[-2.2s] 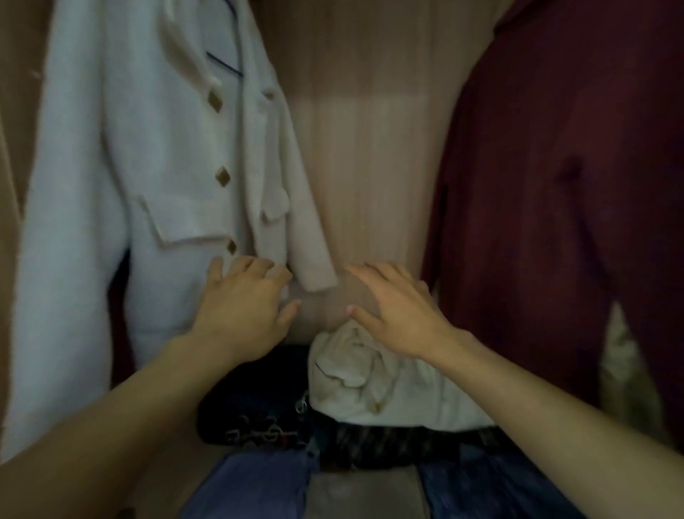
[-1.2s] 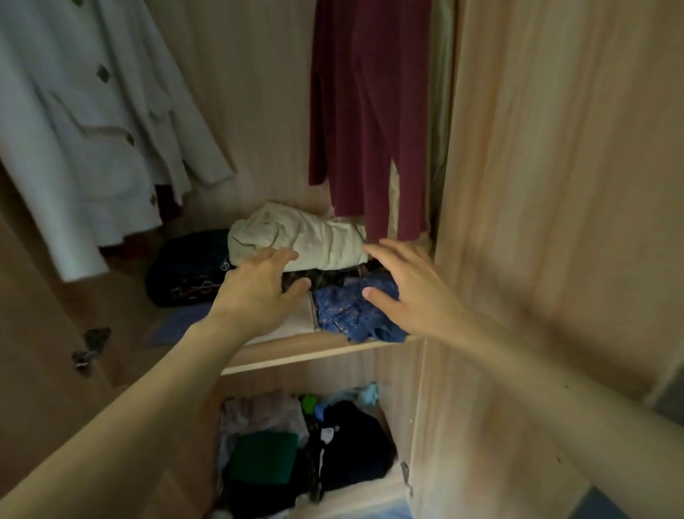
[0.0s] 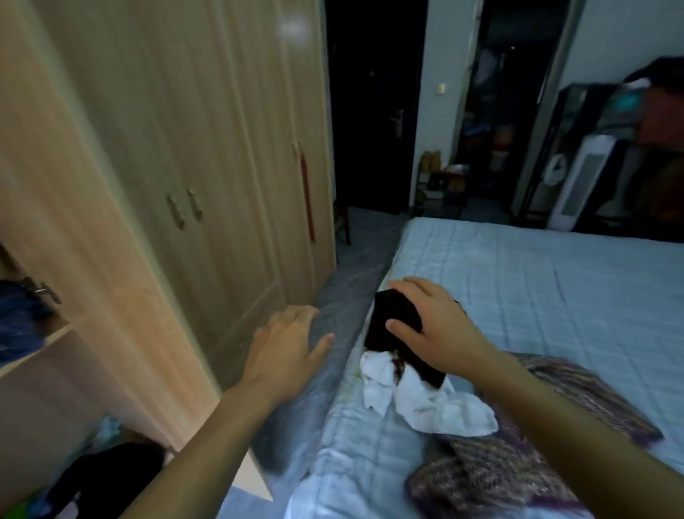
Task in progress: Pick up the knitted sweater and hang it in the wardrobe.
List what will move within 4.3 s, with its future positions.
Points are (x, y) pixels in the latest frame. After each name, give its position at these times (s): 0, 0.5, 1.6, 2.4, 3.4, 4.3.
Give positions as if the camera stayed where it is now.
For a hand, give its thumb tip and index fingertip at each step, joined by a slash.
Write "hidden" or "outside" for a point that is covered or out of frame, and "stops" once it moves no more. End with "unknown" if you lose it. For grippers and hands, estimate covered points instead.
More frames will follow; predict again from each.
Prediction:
purple-trimmed knitted sweater on a pink hanger: (524, 444) (524, 444) (524, 444) (524, 444) (545, 459) (546, 452)
left hand: (333, 332)/(319, 316) (514, 355)/(489, 341) (528, 382)/(516, 379) (560, 427)/(536, 423) (524, 473)/(499, 439) (503, 430)/(501, 416)
right hand: (386, 318)/(391, 280) (572, 361)/(572, 333) (581, 411)/(575, 391) (599, 390)/(581, 380) (529, 408)/(502, 392) (549, 389)/(543, 383)

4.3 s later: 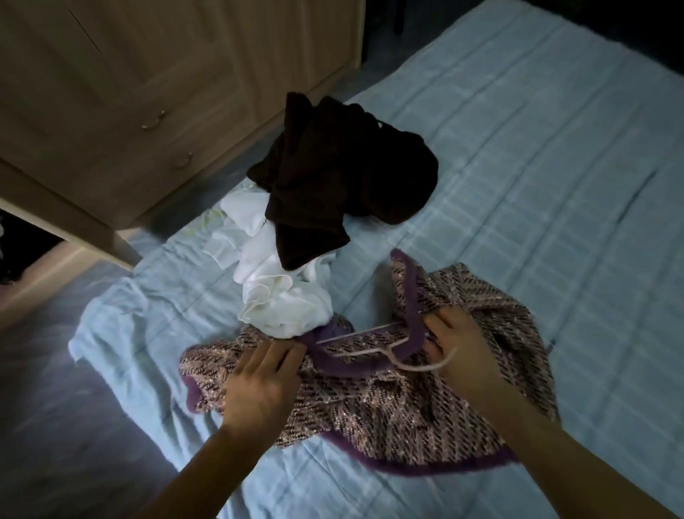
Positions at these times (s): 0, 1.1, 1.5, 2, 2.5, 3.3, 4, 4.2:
purple-trimmed knitted sweater on a pink hanger: (390, 391) (468, 480) outside outside outside outside hidden hidden

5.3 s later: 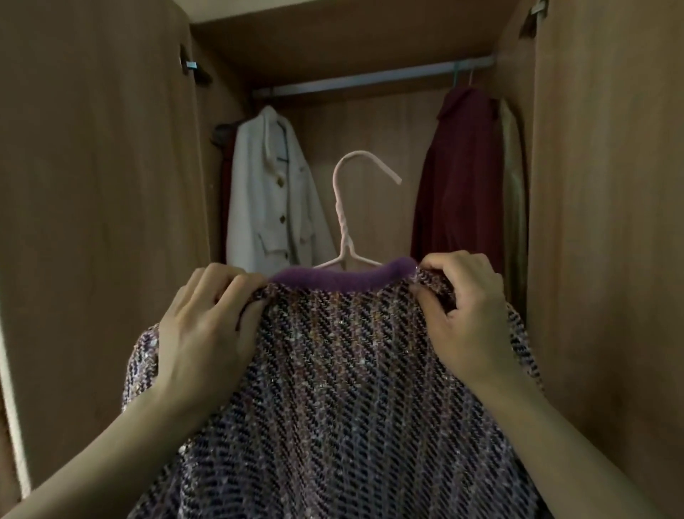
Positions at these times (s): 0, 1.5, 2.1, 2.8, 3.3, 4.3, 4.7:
purple-trimmed knitted sweater on a pink hanger: (337, 401) (327, 215) (294, 178) (276, 162) (279, 170) (279, 195) (276, 202)
left hand: (257, 293)/(257, 282) (300, 177)/(297, 172) (280, 133)/(278, 129) (266, 117)/(266, 115) (272, 135)/(265, 125) unknown
right hand: (414, 287)/(420, 267) (348, 176)/(348, 168) (319, 135)/(319, 128) (301, 118)/(301, 112) (301, 133)/(302, 125) (276, 226)/(286, 198) (278, 234)/(286, 213)

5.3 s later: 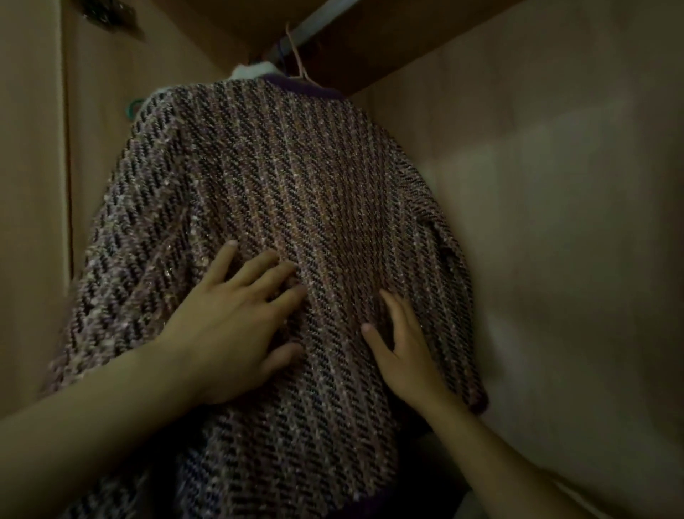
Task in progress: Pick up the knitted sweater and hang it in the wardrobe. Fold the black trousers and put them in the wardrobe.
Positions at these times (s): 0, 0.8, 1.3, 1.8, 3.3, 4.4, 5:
left hand: (297, 351)/(288, 300) outside/(363, 483) unknown
right hand: (366, 323)/(382, 289) outside unknown

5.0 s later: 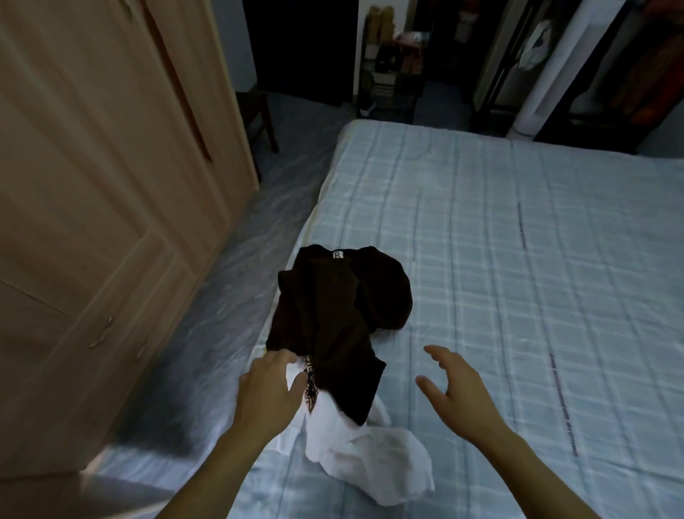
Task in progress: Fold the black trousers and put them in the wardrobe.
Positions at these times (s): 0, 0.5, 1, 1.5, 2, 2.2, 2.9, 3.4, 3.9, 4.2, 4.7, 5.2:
black trousers: (337, 316) (337, 316) (332, 316) (357, 303) (433, 366) (455, 398) (475, 460) (407, 405) (407, 405) (400, 397) (399, 402) (412, 397)
left hand: (304, 372)/(298, 363) (301, 300)/(296, 281) (285, 310)/(294, 299) (345, 322)/(350, 311) (435, 458)/(447, 449) outside outside (393, 409)/(390, 404) (359, 334)/(353, 325) (361, 328)/(349, 309) (348, 323)/(342, 326) (350, 328)/(358, 308)
right hand: (417, 378)/(424, 347) (337, 290)/(365, 255) (343, 303)/(345, 283) (434, 324)/(423, 301) (630, 476)/(605, 435) outside outside (508, 446)/(502, 417) (440, 332)/(439, 318) (423, 313)/(419, 299) (406, 321)/(394, 302) (443, 325)/(436, 316)

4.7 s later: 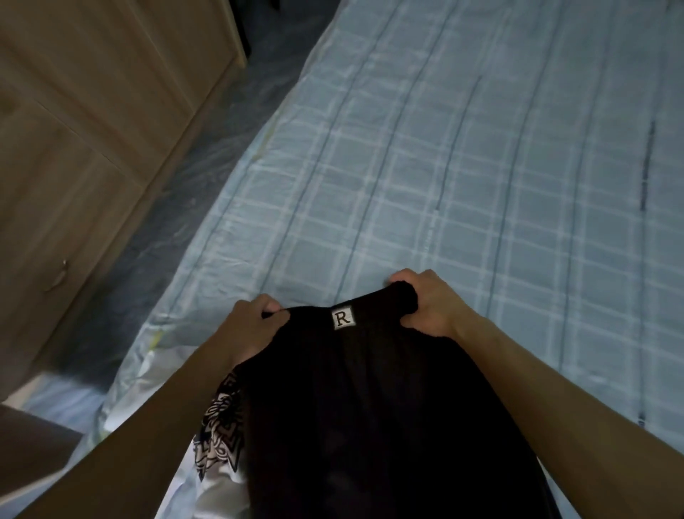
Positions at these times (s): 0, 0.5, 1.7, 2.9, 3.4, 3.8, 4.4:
black trousers: (369, 417) (384, 434) hidden hidden hidden hidden hidden
left hand: (292, 316)/(282, 318) (268, 354)/(288, 317) unknown
right hand: (396, 324)/(384, 284) (463, 369)/(453, 347) unknown

